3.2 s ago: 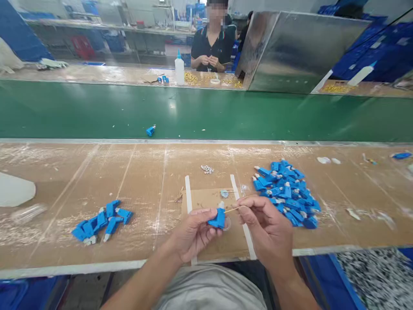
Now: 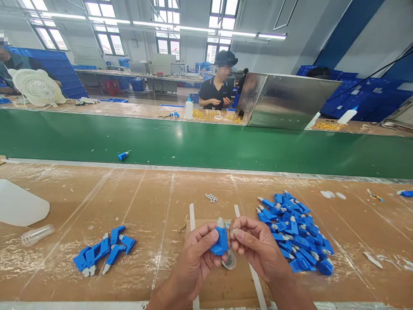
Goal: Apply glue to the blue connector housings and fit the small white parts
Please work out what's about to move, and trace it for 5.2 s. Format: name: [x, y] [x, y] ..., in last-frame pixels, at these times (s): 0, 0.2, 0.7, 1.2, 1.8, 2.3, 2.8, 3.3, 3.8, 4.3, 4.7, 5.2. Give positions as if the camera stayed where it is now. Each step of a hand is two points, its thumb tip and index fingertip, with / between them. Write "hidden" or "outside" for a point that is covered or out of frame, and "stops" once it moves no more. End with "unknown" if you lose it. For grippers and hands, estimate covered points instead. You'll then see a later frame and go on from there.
blue connector housing: [220, 240] [223, 244] [227, 254] [229, 260] [230, 264] [228, 250] [194, 192] [171, 154] stops
blue connector housing: hidden hidden hidden hidden hidden hidden hidden [269, 188] [252, 229] [263, 240] [223, 221] [218, 225]
small white part: [234, 232] [235, 234] [238, 240] [233, 247] [232, 251] hidden hidden hidden hidden hidden hidden hidden
left hand: [219, 230]/[225, 236] [224, 231]/[229, 239] [226, 235]/[228, 250] [226, 242]/[227, 251] [227, 245]/[227, 255] [233, 225]/[227, 234] [231, 152]/[226, 148] [275, 191]/[269, 192] [252, 214]/[253, 225] [265, 244]/[259, 233] [222, 216]/[223, 218] [218, 219]/[219, 221]
right hand: [236, 232]/[234, 236] [238, 234]/[235, 238] [243, 241]/[239, 244] [242, 251]/[235, 251] [241, 254]/[236, 257] [237, 242]/[244, 236] [316, 275]/[319, 291] [326, 272]/[323, 285] [265, 238]/[259, 230] [273, 239]/[259, 230] [238, 250]/[236, 250] [232, 247]/[231, 252]

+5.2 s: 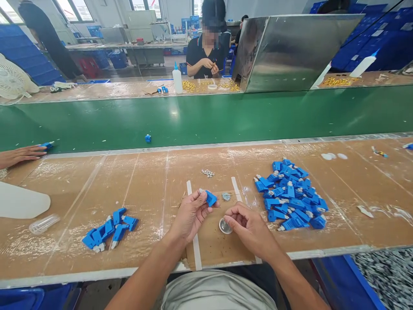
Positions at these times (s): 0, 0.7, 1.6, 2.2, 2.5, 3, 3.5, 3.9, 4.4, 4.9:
blue connector housing: [210, 199] [211, 207] [195, 205] [183, 195] [168, 191] [148, 200] [167, 202] [158, 207] [175, 225] [183, 222]
thin wooden glue stick: hidden [237, 217] [225, 206] [228, 220] hidden hidden hidden hidden hidden hidden
left hand: [210, 193]/[211, 195] [214, 203]/[221, 202] [216, 208]/[223, 215] [195, 195]/[201, 192] [185, 194]/[190, 189] [185, 197]/[192, 194] [189, 198]/[191, 194] [181, 199]/[186, 196] [202, 204]/[211, 198] [214, 209]/[222, 207]
right hand: [226, 216]/[226, 220] [244, 209]/[242, 212] [232, 204]/[228, 205] [235, 216]/[233, 216] [224, 190]/[223, 190] [210, 177]/[209, 181] [212, 178]/[207, 181] [216, 180]/[216, 184] [223, 202]/[222, 203] [220, 206]/[218, 209]

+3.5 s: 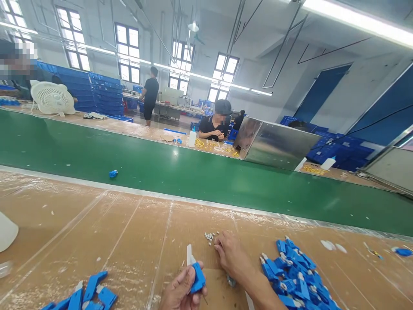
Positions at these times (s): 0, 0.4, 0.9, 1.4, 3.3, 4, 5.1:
blue connector housing: [197, 277] [200, 287] outside outside [263, 185] stops
left hand: [198, 271]/[199, 265] [193, 271]/[196, 266] [230, 290]/[235, 281] [242, 300]/[248, 299] [260, 221]/[258, 215] [282, 261]/[282, 257] outside
right hand: [221, 245]/[214, 248] [232, 252]/[230, 257] [253, 292]/[248, 293] [249, 298]/[245, 302] outside outside outside/[311, 300]

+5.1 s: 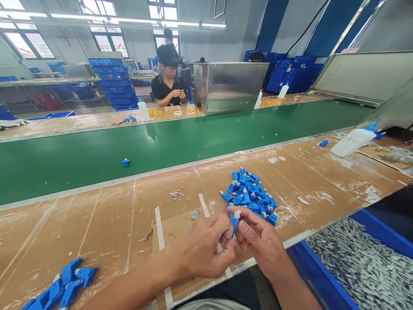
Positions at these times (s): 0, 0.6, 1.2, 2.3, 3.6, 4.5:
blue connector housing: [234, 223] [194, 233] [174, 228] [182, 245] [183, 251] [160, 248]
thin wooden glue stick: hidden hidden hidden [202, 238] [193, 237] hidden
left hand: [229, 245]/[227, 243] [193, 229]/[201, 225] [174, 225]/[175, 221] [181, 236]/[187, 240] [181, 242]/[186, 250] [158, 240]/[164, 246]
right hand: [239, 222]/[229, 212] [217, 235]/[212, 222] [196, 240]/[195, 243] [206, 230]/[206, 233] [202, 236]/[198, 237] [178, 203]/[177, 205]

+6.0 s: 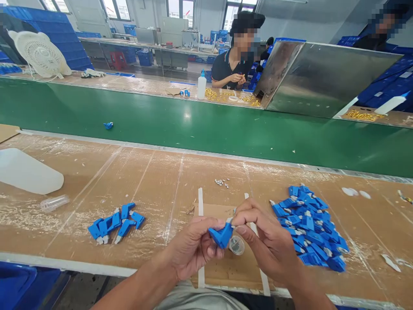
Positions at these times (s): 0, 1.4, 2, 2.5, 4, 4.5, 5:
blue connector housing: [223, 235] [237, 248] [243, 253] [240, 253] [185, 148] stops
small white part: [233, 226] [241, 242] hidden hidden hidden hidden hidden
left hand: [225, 220]/[222, 235] [240, 234]/[232, 248] [243, 234]/[238, 248] [248, 234]/[243, 248] [135, 170]/[132, 169] unknown
right hand: [240, 227]/[235, 231] [241, 243]/[243, 245] [247, 246]/[248, 245] [251, 246]/[250, 246] unknown

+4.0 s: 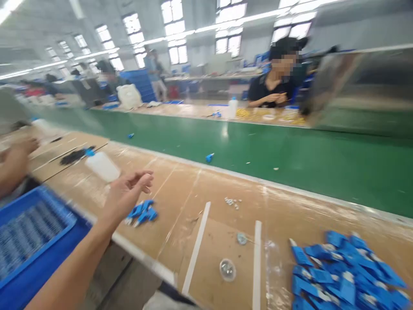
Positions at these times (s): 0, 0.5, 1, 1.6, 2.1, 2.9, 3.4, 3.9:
left hand: [156, 170]/[157, 169] outside outside outside unknown

